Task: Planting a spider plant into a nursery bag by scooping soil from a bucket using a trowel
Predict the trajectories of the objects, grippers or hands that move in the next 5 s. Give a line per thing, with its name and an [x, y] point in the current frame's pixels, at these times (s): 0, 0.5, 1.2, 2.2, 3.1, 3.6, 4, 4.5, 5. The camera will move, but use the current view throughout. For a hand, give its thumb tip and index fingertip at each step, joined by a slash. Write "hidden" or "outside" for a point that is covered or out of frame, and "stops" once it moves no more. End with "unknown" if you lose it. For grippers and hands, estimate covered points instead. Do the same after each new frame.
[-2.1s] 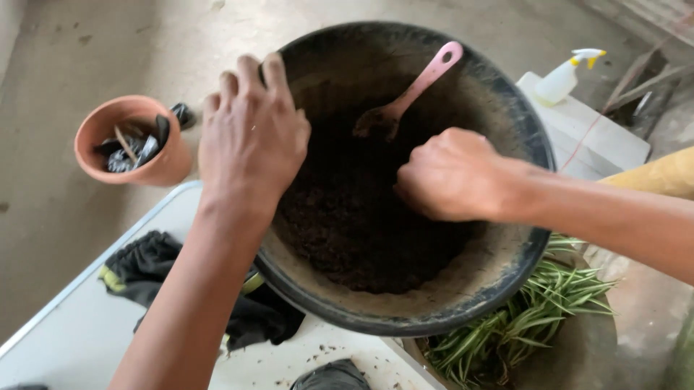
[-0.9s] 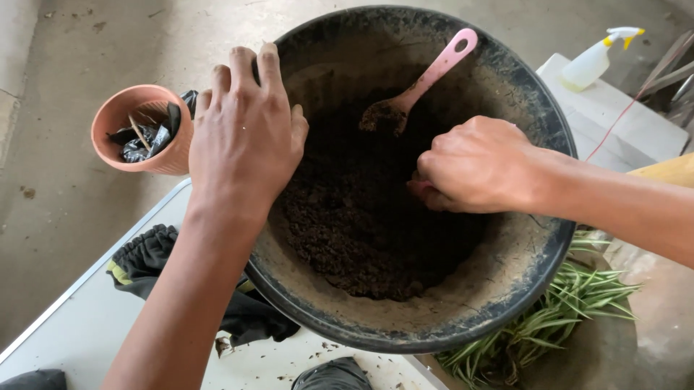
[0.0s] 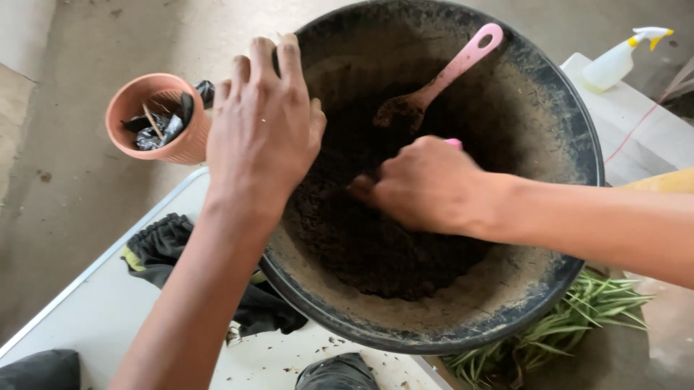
bright pink trowel: [363, 190] [376, 187] [350, 198] [426, 176] outside outside outside outside outside
large black soil bucket: [425, 178] [433, 180] [434, 171] [372, 353] stops
left hand: [313, 102]/[286, 40] [312, 101]/[285, 46] [308, 94]/[285, 47] outside outside outside outside outside outside
right hand: [365, 195]/[375, 191] [384, 200]/[366, 195] [351, 191]/[336, 183] [452, 190]/[408, 151] outside/[431, 373] outside outside outside outside

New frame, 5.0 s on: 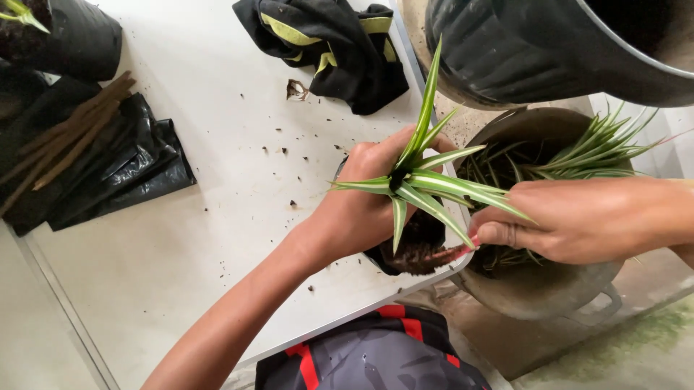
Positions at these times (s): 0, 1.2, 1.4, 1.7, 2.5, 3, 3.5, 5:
bright pink trowel: [450, 253] [428, 242] [445, 244] [451, 244] hidden hidden [462, 231] outside
spider plant: [410, 182] [418, 186] [417, 186] [419, 193] [417, 187] [416, 194] [415, 219] [492, 233]
left hand: [421, 182]/[446, 160] [424, 191]/[453, 173] [417, 192]/[452, 178] [416, 192]/[455, 174] [427, 199]/[451, 174] [427, 201]/[451, 178] [457, 216]/[456, 194] unknown
right hand: [474, 237]/[487, 261] [479, 250]/[455, 242] [487, 254]/[475, 235] [487, 250]/[496, 249] [466, 213]/[489, 226] [462, 224]/[495, 249] [506, 229]/[510, 240] outside

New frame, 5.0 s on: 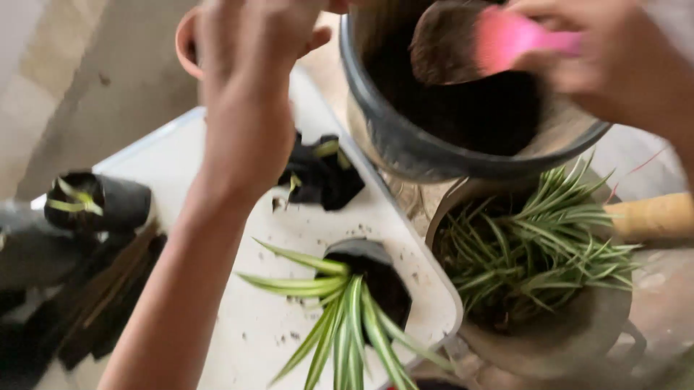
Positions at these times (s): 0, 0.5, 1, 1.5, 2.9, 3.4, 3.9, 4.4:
bright pink trowel: [493, 41] [452, 62] [424, 76] [437, 42] [429, 41] [430, 57] [430, 75] [424, 79]
left hand: [300, 2]/[354, 10] outside outside outside outside stops
right hand: [520, 60]/[507, 16] [442, 47]/[449, 48] [421, 74]/[432, 85] [434, 30]/[426, 54] [427, 41]/[414, 48] [424, 52]/[413, 69] [434, 68]/[423, 76] [431, 68]/[419, 75]

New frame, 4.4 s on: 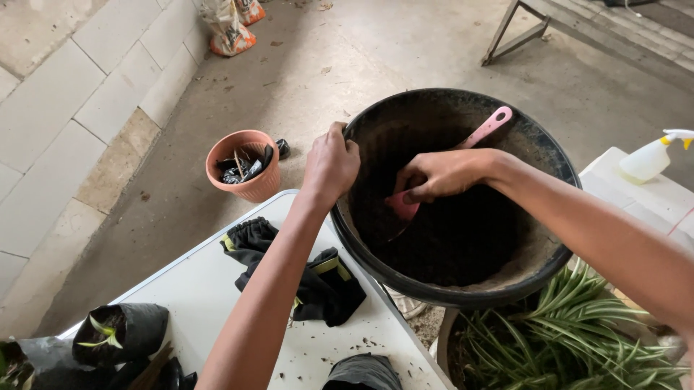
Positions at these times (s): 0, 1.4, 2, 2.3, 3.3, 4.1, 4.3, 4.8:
bright pink trowel: [401, 207] [459, 370] [474, 350] [453, 358] outside outside outside outside
large black soil bucket: [455, 199] [359, 327] stops
left hand: [348, 143]/[346, 130] outside/[343, 378] outside outside outside outside outside outside
right hand: [404, 200]/[397, 201] outside/[450, 325] [504, 380]/[470, 315] [482, 389]/[455, 331] outside outside outside outside

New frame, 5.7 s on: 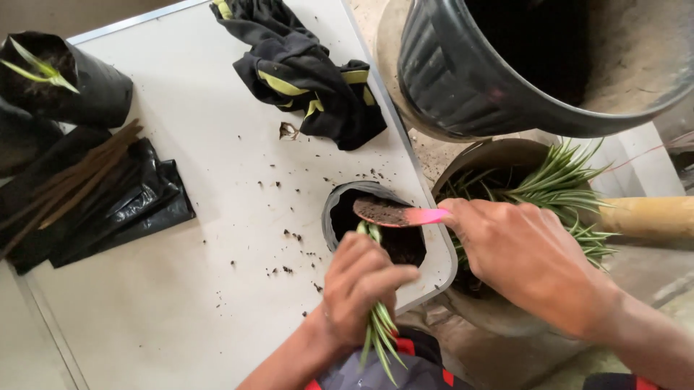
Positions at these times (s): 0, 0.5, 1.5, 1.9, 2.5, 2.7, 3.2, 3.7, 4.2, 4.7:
bright pink trowel: [407, 216] [438, 243] [438, 266] [406, 273] [436, 242] [434, 245] [514, 133] [588, 32] [537, 50] outside
spider plant: [376, 298] [358, 243] [411, 232] [408, 228] [392, 230] [390, 238] [407, 140] stops
large black soil bucket: [542, 63] [542, 63] [542, 63] [542, 63] [542, 63] [542, 63] [542, 63] [542, 63] [542, 63] outside
left hand: [392, 280]/[412, 269] [379, 208]/[386, 198] [412, 216]/[410, 213] [417, 209]/[390, 218] [411, 206]/[403, 217] [413, 212]/[409, 219] [328, 296]/[308, 193] [340, 293]/[359, 239] [398, 70]/[430, 78] outside
right hand: [474, 232]/[454, 226] [484, 261]/[469, 229] [456, 270]/[445, 258] [450, 277]/[414, 251] [476, 256]/[466, 248] [457, 253]/[468, 246] unknown

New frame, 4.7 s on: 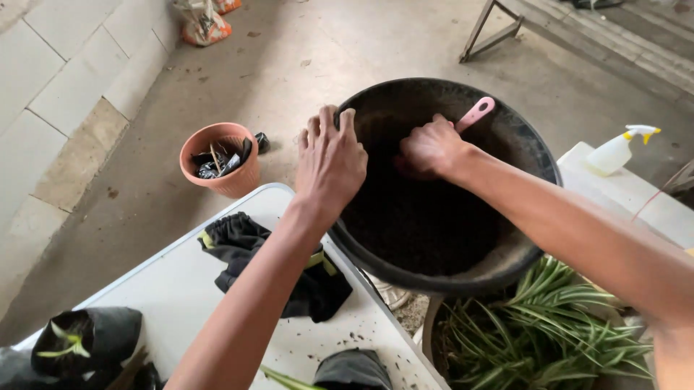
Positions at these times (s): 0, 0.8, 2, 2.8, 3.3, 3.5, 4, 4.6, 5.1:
bright pink trowel: [401, 164] [391, 191] [386, 187] [387, 183] [391, 180] [390, 177] [403, 169] [497, 279] [468, 373]
spider plant: [291, 381] [291, 381] [291, 381] [291, 381] [291, 381] [291, 381] [291, 381] outside outside
large black soil bucket: [442, 186] [452, 191] [452, 189] [451, 189] [448, 189] [448, 187] [447, 203] stops
left hand: [358, 148]/[350, 118] [351, 157]/[345, 127] [349, 155]/[351, 142] [345, 154]/[350, 142] [341, 151]/[351, 142] [342, 148]/[351, 140] [304, 187]/[318, 164] outside outside
right hand: [398, 166]/[416, 158] [382, 194]/[401, 187] [385, 179]/[389, 176] [389, 174]/[394, 174] [391, 167]/[400, 171] [393, 163]/[398, 169] [418, 176]/[402, 159] [525, 302]/[495, 246] outside/[462, 337]

